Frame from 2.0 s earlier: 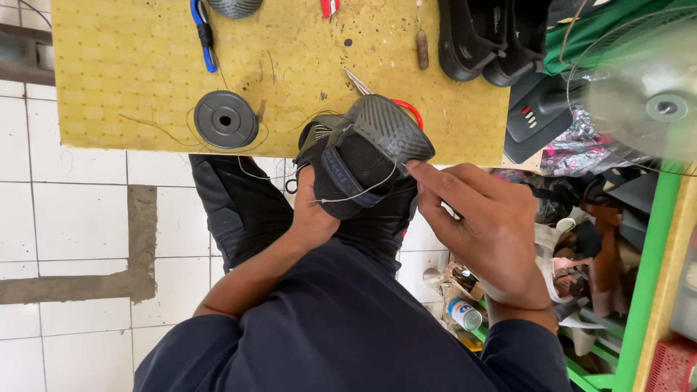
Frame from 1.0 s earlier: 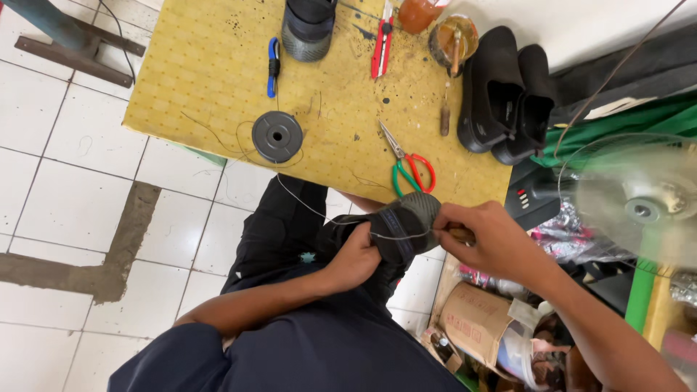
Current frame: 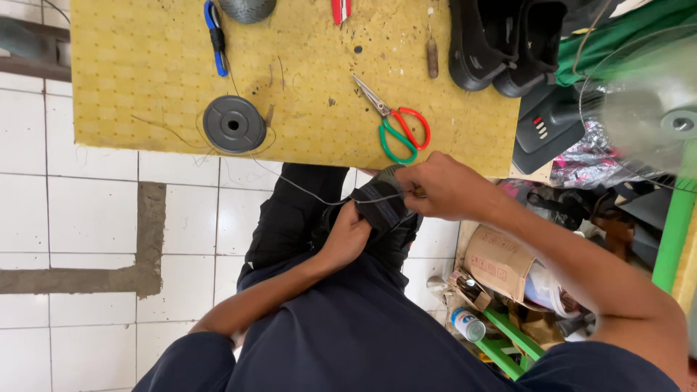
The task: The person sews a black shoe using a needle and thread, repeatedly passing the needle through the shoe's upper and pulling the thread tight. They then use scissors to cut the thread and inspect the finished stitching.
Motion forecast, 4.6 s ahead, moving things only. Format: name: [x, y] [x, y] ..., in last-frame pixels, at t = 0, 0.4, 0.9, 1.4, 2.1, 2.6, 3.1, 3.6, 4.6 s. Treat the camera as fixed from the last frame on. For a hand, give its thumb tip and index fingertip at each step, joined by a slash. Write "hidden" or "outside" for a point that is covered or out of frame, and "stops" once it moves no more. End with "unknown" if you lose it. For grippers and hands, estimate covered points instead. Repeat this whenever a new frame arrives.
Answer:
black shoe with grey heel: [381, 204] [378, 202] [333, 190] [330, 170] [335, 177] [335, 172] [340, 179] [345, 186] [356, 185]
sewing awl with wooden handle: [415, 192] [417, 196] [386, 178] [378, 153] hidden hidden hidden hidden hidden
thin sewing thread: [338, 203] [331, 206] [308, 187] [306, 174] [310, 172] [309, 169] [317, 176] [321, 184] [330, 173]
left hand: [377, 212]/[391, 191] [370, 217]/[386, 196] [331, 207]/[340, 225] [337, 184]/[350, 192] [339, 200]/[343, 211] [331, 188]/[335, 170] [335, 188]/[344, 170] [339, 198]/[345, 189] [334, 190]/[340, 176]
right hand: [411, 204]/[416, 204] [409, 205]/[419, 207] [369, 195]/[385, 191] [366, 169]/[377, 165] [374, 170]/[370, 167] [372, 171]/[367, 164] [378, 181]/[375, 174] [387, 198]/[383, 186] [395, 199]/[392, 187]

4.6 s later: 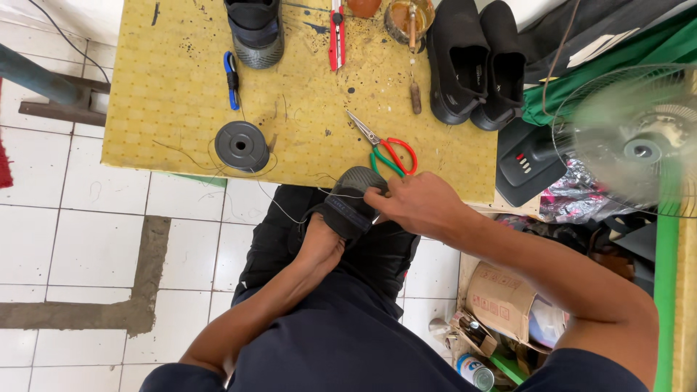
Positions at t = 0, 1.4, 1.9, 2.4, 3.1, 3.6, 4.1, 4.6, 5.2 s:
sewing awl with wooden handle: hidden [386, 197] [395, 212] [374, 191] hidden hidden hidden hidden hidden
thin sewing thread: [327, 194] [338, 189] [338, 195] [338, 187] [337, 189] [304, 217] [369, 199] [351, 202] [350, 199]
right hand: [383, 210]/[381, 199] [372, 191]/[368, 192] [382, 235]/[376, 173] [395, 201]/[382, 197] [367, 201]/[372, 201] [381, 193]/[381, 199] [427, 179]/[429, 184] [389, 205]/[379, 203] [364, 205]/[360, 202]

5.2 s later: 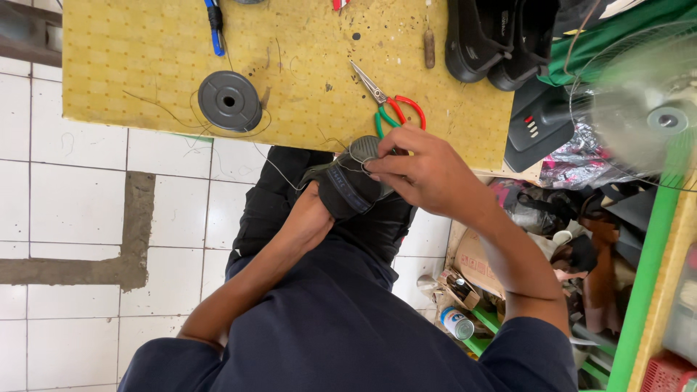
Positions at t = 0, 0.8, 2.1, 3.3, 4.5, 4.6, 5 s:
black shoe with grey heel: [351, 181] [348, 184] [339, 174] [337, 175] [334, 178] [335, 179] [348, 180]
thin sewing thread: [354, 167] [378, 181] [369, 184] [385, 163] [330, 200] [332, 201] [338, 206]
left hand: [327, 179]/[341, 164] [323, 190]/[338, 173] [323, 189]/[341, 165] [316, 201]/[329, 192] [303, 208]/[308, 199] [306, 208]/[310, 202] [352, 199]/[357, 198]
right hand: [373, 177]/[369, 174] [396, 191]/[392, 196] [355, 190]/[397, 205] [441, 164]/[440, 140] [382, 190]/[370, 182] [384, 193]/[373, 183] [393, 188]/[391, 194]

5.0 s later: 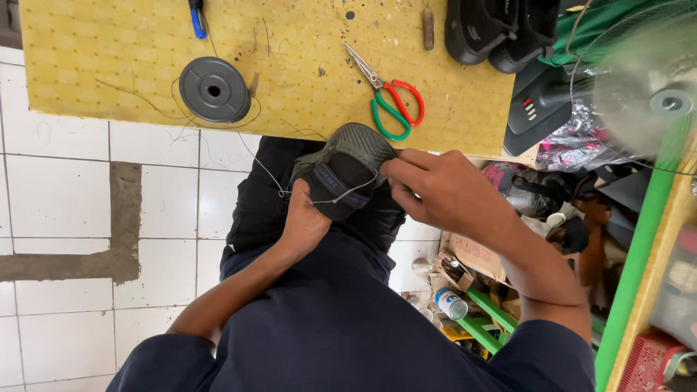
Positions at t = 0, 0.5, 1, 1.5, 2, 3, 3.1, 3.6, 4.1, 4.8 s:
black shoe with grey heel: [345, 171] [346, 169] [349, 167] [352, 163] [343, 152] [345, 146] [347, 151] [354, 138] [357, 142] [352, 150]
thin sewing thread: [335, 199] [337, 194] [342, 188] [344, 182] [337, 174] [332, 163] [335, 169] [337, 150] [338, 156] [338, 167]
left hand: [350, 191]/[355, 190] [356, 190]/[361, 192] [356, 194]/[360, 198] [356, 184]/[344, 214] [347, 184]/[343, 205] [327, 160]/[336, 160] [333, 159]/[342, 158] [346, 169]/[357, 180] [346, 176]/[344, 172] [346, 156]/[356, 161]
right hand: [393, 180]/[392, 187] [395, 174]/[356, 157] [391, 175]/[367, 163] [389, 169]/[375, 161] [380, 163]/[362, 142] [383, 167]/[384, 155] [386, 175]/[389, 159] [398, 162]/[396, 156] [406, 167]/[401, 163] [389, 172]/[395, 163]

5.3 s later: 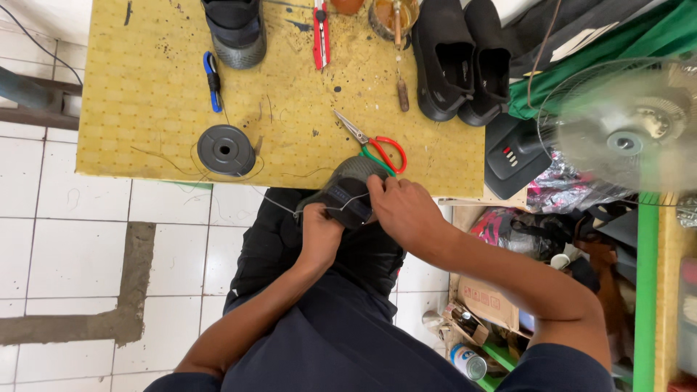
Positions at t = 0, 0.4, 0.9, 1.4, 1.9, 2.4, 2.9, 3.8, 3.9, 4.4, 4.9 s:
black shoe with grey heel: [350, 194] [350, 188] [347, 185] [349, 185] [348, 188] [348, 187] [345, 188] [325, 186] [326, 192] [310, 195] [307, 197]
sewing awl with wooden handle: hidden hidden [385, 163] [401, 183] [378, 176] hidden hidden hidden hidden hidden hidden
thin sewing thread: [340, 208] [341, 176] [353, 165] [353, 172] [352, 169] [348, 164] [345, 165] [353, 173] [354, 186] [340, 195] [337, 197]
left hand: [348, 211]/[349, 234] [354, 189]/[362, 188] [333, 187]/[344, 184] [336, 192]/[335, 217] [337, 191]/[346, 203] [337, 186]/[350, 189] [328, 189]/[347, 179] [311, 202]/[321, 187] [312, 216]/[319, 203] [296, 209]/[304, 198] [295, 218]/[299, 194]
right hand: [383, 205]/[385, 202] [386, 193]/[380, 185] [389, 166]/[383, 164] [386, 174]/[381, 179] [393, 187]/[379, 186] [393, 179]/[383, 178] [370, 179]/[368, 179] [374, 205]/[377, 209] [379, 198]/[379, 200] [360, 201]/[361, 205] [364, 205]/[363, 209]

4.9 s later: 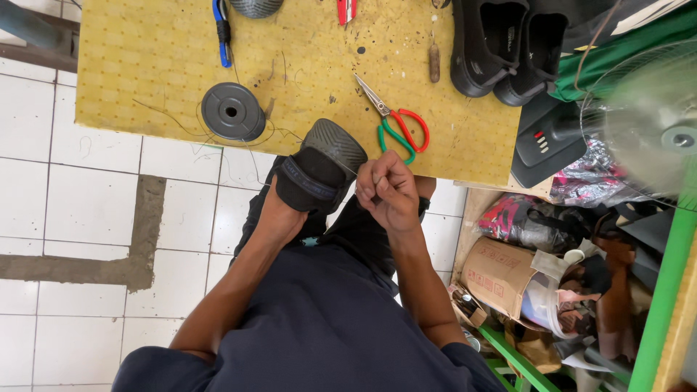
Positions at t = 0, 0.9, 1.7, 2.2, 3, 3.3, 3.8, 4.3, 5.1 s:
black shoe with grey heel: [320, 169] [323, 170] [317, 175] [328, 175] [340, 184] [346, 184] [339, 155] [338, 149] [344, 157]
thin sewing thread: [353, 172] [364, 162] [317, 176] [329, 176] [349, 183] [355, 182] [341, 132] [337, 132] [342, 157]
left hand: [306, 189]/[312, 165] [301, 201]/[306, 178] [306, 200]/[308, 171] [311, 209]/[313, 182] [333, 198]/[333, 181] [341, 195]/[344, 188] [330, 180]/[337, 197] [325, 162]/[335, 140] [334, 166]/[342, 136]
right hand: [382, 184]/[381, 188] [426, 183]/[415, 159] [360, 184]/[350, 179] [370, 189]/[363, 189] [375, 194]/[346, 176] [376, 195]/[357, 182] [374, 166]/[370, 164] [367, 167]/[369, 158] [378, 177]/[376, 166]

